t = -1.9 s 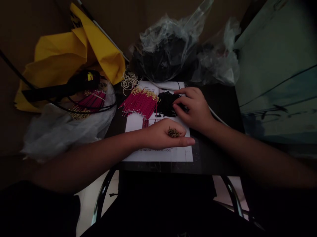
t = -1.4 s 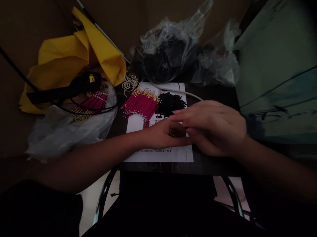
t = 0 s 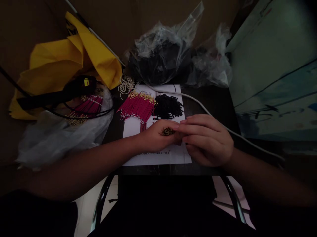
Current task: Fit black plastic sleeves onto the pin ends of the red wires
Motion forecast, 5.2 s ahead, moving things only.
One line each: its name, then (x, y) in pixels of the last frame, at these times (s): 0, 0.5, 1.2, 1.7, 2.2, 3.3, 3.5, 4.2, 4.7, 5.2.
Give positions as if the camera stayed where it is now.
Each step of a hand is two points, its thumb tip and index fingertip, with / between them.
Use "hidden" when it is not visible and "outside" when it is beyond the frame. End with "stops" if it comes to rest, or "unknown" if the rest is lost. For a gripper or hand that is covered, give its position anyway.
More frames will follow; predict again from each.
bundle of red wires with gold pins: (168, 132) (171, 137) (173, 139) (170, 143) (171, 138) (169, 134) (171, 139) stops
black plastic sleeve: hidden (191, 129) (185, 136) (183, 136) (182, 133) (187, 131) (186, 132) (181, 133) stops
left hand: (187, 140)/(180, 143) (190, 145)/(176, 150) (191, 146)/(186, 146) (186, 144)/(170, 145) (184, 140)/(175, 138) (186, 140)/(178, 139) (188, 145)/(174, 144) (188, 145)/(180, 145) (188, 147)/(180, 145) (188, 145)/(176, 145)
right hand: (185, 145)/(182, 146) (190, 135)/(191, 133) (182, 133)/(182, 129) (185, 136)/(188, 137) (185, 134)/(188, 135) (188, 133)/(187, 131) (187, 133)/(186, 133) stops

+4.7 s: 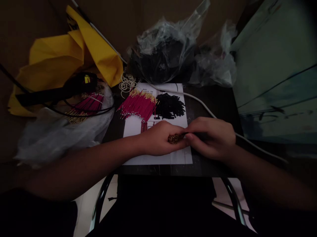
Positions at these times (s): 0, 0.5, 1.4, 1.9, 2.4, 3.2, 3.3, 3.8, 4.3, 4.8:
bundle of red wires with gold pins: (174, 138) (174, 139) (174, 138) (174, 135) (174, 132) (174, 131) (174, 131) (173, 138) (174, 138) (172, 141)
left hand: (190, 147)/(182, 145) (190, 146)/(178, 145) (186, 145)/(185, 144) (188, 142)/(180, 136) (186, 136)/(181, 130) (186, 136)/(180, 130) (186, 136)/(180, 130) (193, 149)/(173, 143) (192, 146)/(169, 143) (189, 148)/(168, 145)
right hand: (187, 135)/(186, 135) (188, 135)/(188, 136) (185, 136)/(182, 132) (185, 140)/(179, 130) (187, 136)/(182, 130) (185, 137)/(182, 136) (186, 135)/(181, 134) (182, 117)/(179, 109) (181, 116)/(179, 113) (181, 116)/(181, 116)

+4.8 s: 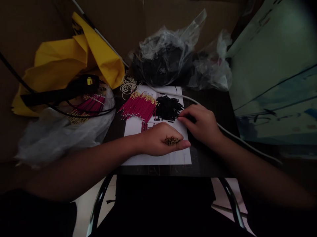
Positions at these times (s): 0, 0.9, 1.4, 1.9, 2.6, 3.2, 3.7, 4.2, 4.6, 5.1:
bundle of red wires with gold pins: (171, 141) (171, 135) (172, 134) (174, 134) (174, 136) (174, 139) (174, 138) (169, 133) (172, 134) (173, 137)
black plastic sleeve: (178, 117) (182, 125) (185, 124) (181, 130) (179, 132) (180, 131) (179, 132) (186, 126) (188, 123) (181, 133)
left hand: (188, 148)/(167, 145) (183, 133)/(176, 135) (183, 131)/(175, 133) (178, 134)/(174, 134) (178, 135)/(177, 134) (178, 137)/(179, 135) (180, 138)/(178, 137) (184, 134)/(183, 134) (184, 133)/(182, 129) (178, 136)/(178, 132)
right hand: (180, 118)/(180, 118) (186, 127)/(185, 125) (189, 127)/(189, 125) (185, 134)/(184, 131) (183, 135)/(183, 133) (181, 136)/(178, 126) (181, 133)/(176, 122) (188, 130)/(186, 123) (191, 127)/(191, 124) (185, 136)/(184, 134)

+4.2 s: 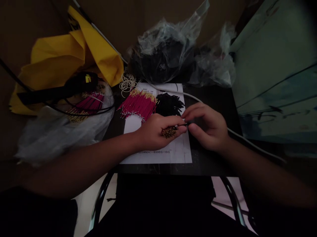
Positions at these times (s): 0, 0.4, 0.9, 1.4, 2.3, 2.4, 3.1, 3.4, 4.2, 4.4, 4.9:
bundle of red wires with gold pins: (169, 132) (172, 133) (173, 135) (174, 135) (174, 137) (175, 137) (175, 136) (175, 135) (174, 134) (174, 135) (171, 131)
black plastic sleeve: (187, 124) (188, 121) (181, 132) (179, 131) (177, 134) (178, 134) hidden hidden hidden hidden hidden
left hand: (184, 133)/(183, 133) (184, 131)/(182, 128) (178, 134)/(178, 131) (176, 134)/(176, 131) (179, 135)/(180, 133) (179, 135)/(180, 133) (178, 136)/(182, 132) (177, 135)/(182, 132) (184, 135)/(178, 134) (185, 135)/(177, 135) (183, 131)/(174, 131)
right hand: (189, 128)/(187, 121) (192, 125)/(191, 122) (185, 134)/(184, 132) (183, 136)/(180, 131) (178, 121)/(178, 110) (177, 124)/(176, 111) (178, 122)/(176, 119) (179, 121)/(177, 120) (179, 123)/(179, 122) (179, 122)/(179, 122) (187, 121)/(178, 120)

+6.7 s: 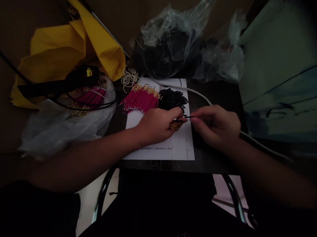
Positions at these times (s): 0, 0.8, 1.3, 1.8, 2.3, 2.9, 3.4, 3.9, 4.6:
black plastic sleeve: (188, 117) (185, 128) (185, 127) (183, 125) (183, 124) (182, 124) (179, 122) (178, 121) (177, 117)
right hand: (191, 120)/(191, 116) (188, 130)/(189, 132) (190, 127)/(189, 130) (188, 126)/(189, 127) (188, 127)/(188, 125) (187, 127)/(186, 124) (192, 126)/(183, 123) (194, 126)/(182, 121) (194, 125)/(180, 119)

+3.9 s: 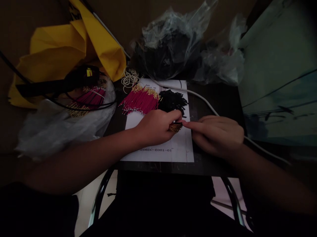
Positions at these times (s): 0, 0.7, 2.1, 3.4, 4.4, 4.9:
bundle of red wires with gold pins: (175, 126) (174, 123) (165, 106) (172, 131) (175, 133) (158, 101)
black plastic sleeve: (178, 123) (178, 119) hidden (177, 129) (179, 130) hidden
left hand: (176, 126)/(178, 124) (179, 123)/(177, 124) (185, 109)/(178, 120) (179, 132)/(166, 134) (180, 135)/(167, 138) (182, 101)/(161, 120)
right hand: (194, 128)/(182, 124) (194, 128)/(181, 122) (186, 134)/(176, 134) (192, 135)/(185, 135) (192, 134)/(184, 134) (174, 139)/(174, 134)

